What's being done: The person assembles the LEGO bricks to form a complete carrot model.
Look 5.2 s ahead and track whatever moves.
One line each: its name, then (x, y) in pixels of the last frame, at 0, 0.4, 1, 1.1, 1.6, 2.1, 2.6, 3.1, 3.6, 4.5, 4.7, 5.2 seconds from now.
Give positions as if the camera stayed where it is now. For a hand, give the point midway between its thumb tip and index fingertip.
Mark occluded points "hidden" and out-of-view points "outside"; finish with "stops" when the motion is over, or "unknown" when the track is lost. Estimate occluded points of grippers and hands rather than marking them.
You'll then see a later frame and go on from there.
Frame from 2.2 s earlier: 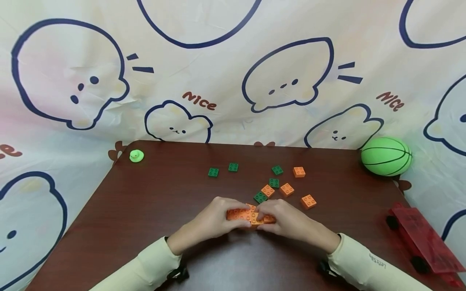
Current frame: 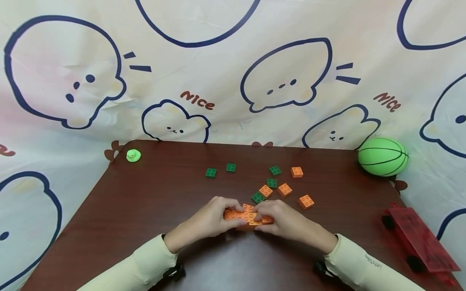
orange square brick: (248, 208) (248, 208) (249, 209) (249, 209) (257, 200) (255, 214) stops
right hand: (250, 227) (248, 223) (242, 212) (242, 213) (251, 205) (250, 220) (249, 222) (252, 224) (253, 225) (254, 227) stops

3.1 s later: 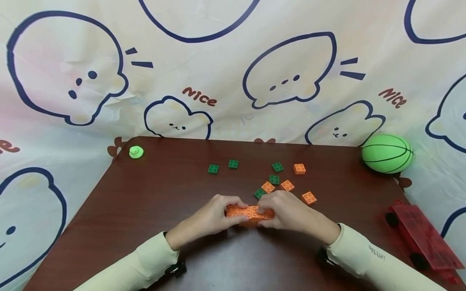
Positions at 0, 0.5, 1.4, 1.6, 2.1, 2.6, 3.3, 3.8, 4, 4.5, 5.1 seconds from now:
orange square brick: (268, 187) (268, 187) (268, 187) (268, 187) (268, 187) (268, 187) (268, 187) (254, 183) (243, 184) (236, 190) (237, 207)
left hand: (244, 215) (244, 215) (244, 215) (244, 214) (244, 214) (244, 214) (254, 185) (248, 185) (238, 188) (234, 193) (237, 211)

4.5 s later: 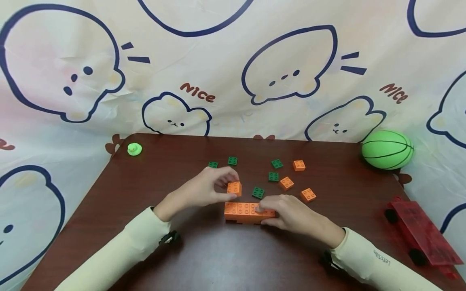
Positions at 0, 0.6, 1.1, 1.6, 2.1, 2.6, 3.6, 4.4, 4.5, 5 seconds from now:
orange square brick: (234, 188) (236, 205) (236, 206) (236, 207) (236, 207) (236, 207) (236, 206) stops
left hand: (233, 191) (236, 208) (235, 212) (234, 212) (236, 212) (236, 212) (231, 211) (232, 210) (233, 210) (239, 203)

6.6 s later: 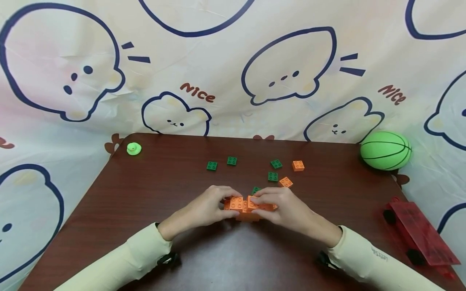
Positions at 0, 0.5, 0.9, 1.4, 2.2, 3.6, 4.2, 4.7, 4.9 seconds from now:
right hand: (247, 208) (244, 211) (245, 213) (245, 212) (247, 214) (246, 214) (252, 213) (291, 167) (293, 169)

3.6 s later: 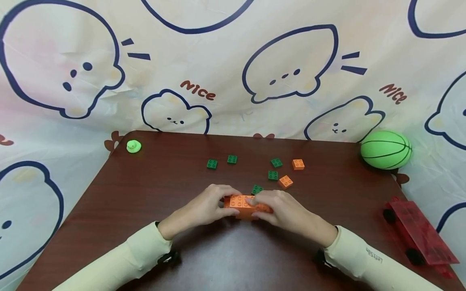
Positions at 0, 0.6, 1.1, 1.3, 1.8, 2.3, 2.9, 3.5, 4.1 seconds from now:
orange square brick: (298, 164) (298, 164) (298, 165) (299, 166) (272, 196) (262, 202) stops
right hand: (246, 212) (252, 211) (291, 166) (293, 168) (268, 202) (259, 211) stops

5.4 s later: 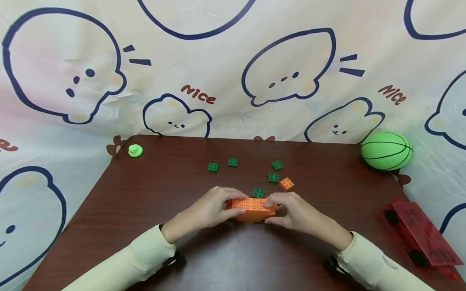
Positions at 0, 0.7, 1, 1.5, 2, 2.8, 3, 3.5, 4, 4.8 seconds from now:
orange square brick: (277, 207) (277, 207) (277, 207) (277, 207) (267, 194) (251, 174) (245, 177) (241, 199) stops
green square brick: (258, 193) (258, 193) (258, 193) (258, 193) (254, 190) (246, 186) stops
left hand: (243, 205) (243, 205) (244, 205) (252, 187) (262, 198) (249, 177) (245, 181) (241, 202) stops

